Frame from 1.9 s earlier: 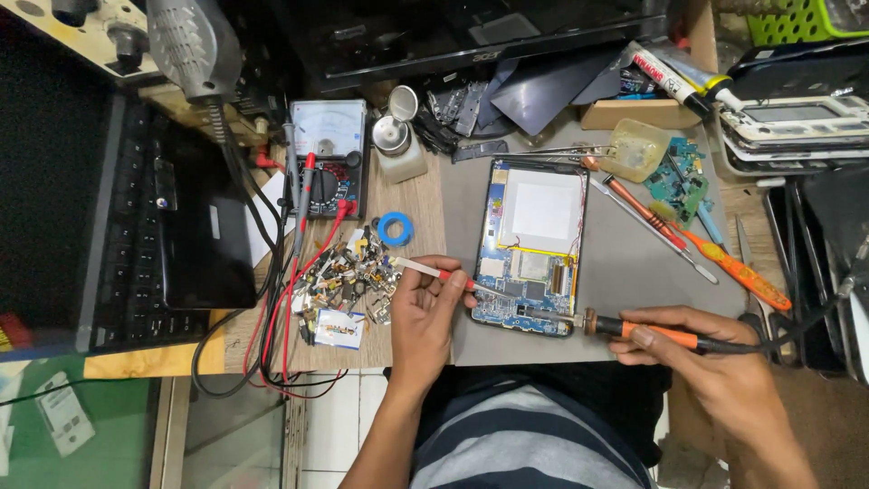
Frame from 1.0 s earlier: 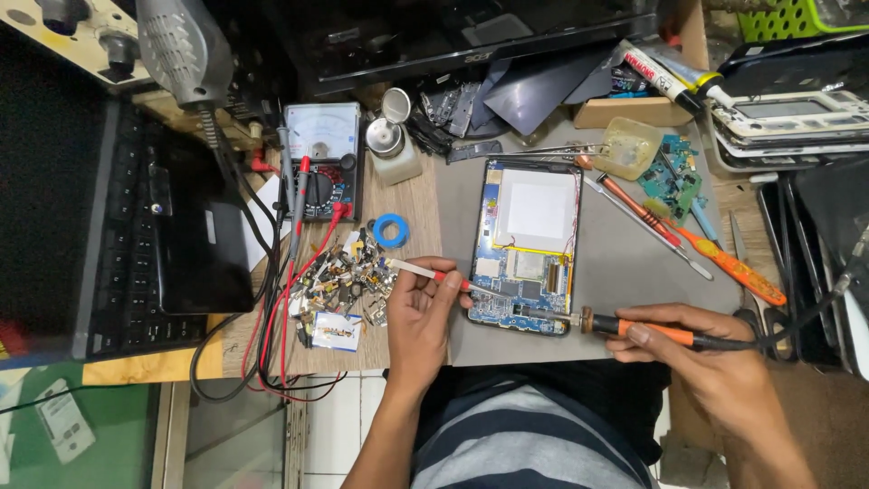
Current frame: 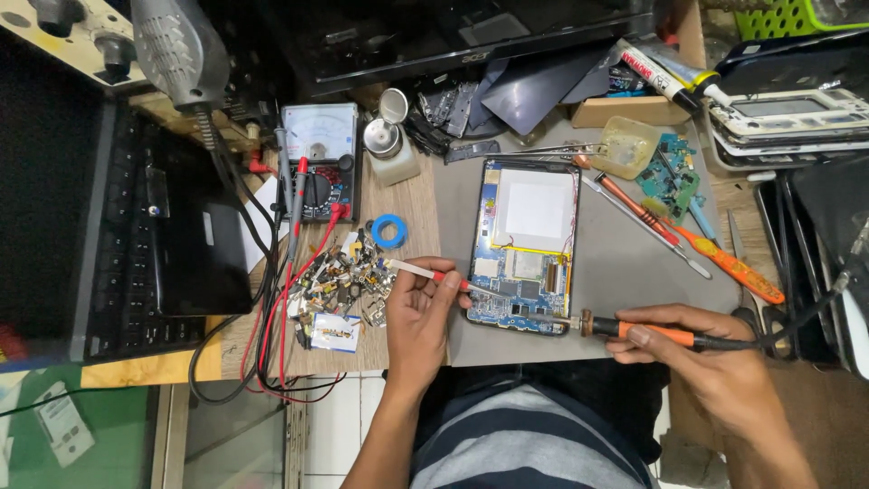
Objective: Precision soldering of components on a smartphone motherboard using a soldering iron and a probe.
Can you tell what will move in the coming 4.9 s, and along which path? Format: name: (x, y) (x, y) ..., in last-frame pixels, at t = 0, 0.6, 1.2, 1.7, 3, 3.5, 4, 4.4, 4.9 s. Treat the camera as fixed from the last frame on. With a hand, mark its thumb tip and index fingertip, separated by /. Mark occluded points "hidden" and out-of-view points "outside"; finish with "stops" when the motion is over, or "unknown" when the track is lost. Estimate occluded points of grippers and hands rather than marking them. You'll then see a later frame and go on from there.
right hand: (637, 335)/(619, 315) (635, 332)/(619, 309) (635, 332)/(619, 309) (631, 328)/(616, 309) (653, 337)/(640, 318) (647, 343)/(644, 317) (640, 332)/(636, 318) (638, 326)/(632, 314) (635, 325)/(627, 314)

